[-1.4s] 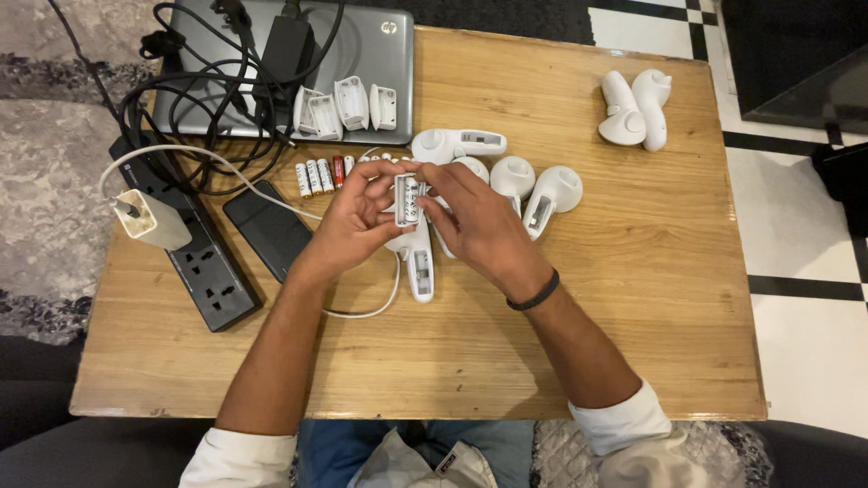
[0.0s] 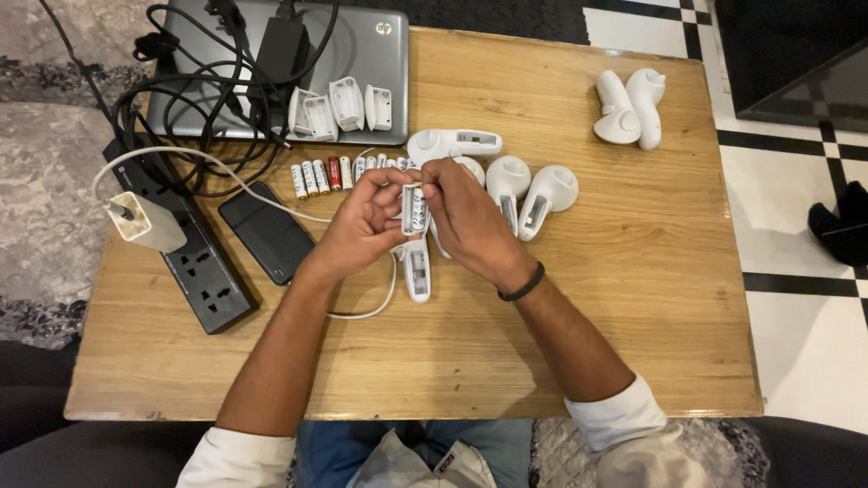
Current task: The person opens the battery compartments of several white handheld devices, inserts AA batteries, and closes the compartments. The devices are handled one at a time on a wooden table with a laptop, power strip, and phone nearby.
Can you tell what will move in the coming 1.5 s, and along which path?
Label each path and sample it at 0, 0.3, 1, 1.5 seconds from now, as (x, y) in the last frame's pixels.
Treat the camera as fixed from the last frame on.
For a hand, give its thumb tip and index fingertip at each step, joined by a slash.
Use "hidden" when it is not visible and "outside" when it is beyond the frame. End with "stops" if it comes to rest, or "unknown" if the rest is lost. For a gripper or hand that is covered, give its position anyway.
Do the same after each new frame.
white plastic battery cover: (412, 209) (404, 200) (408, 178) (379, 165)
white AA battery: (419, 210) (407, 202) (410, 175) (424, 167)
left hand: (415, 233)/(409, 179) (412, 223)/(399, 168) (417, 208)/(402, 157) (388, 198)/(365, 142)
right hand: (424, 187)/(427, 178) (414, 203)/(415, 188) (408, 197)/(423, 193) (425, 183)/(431, 185)

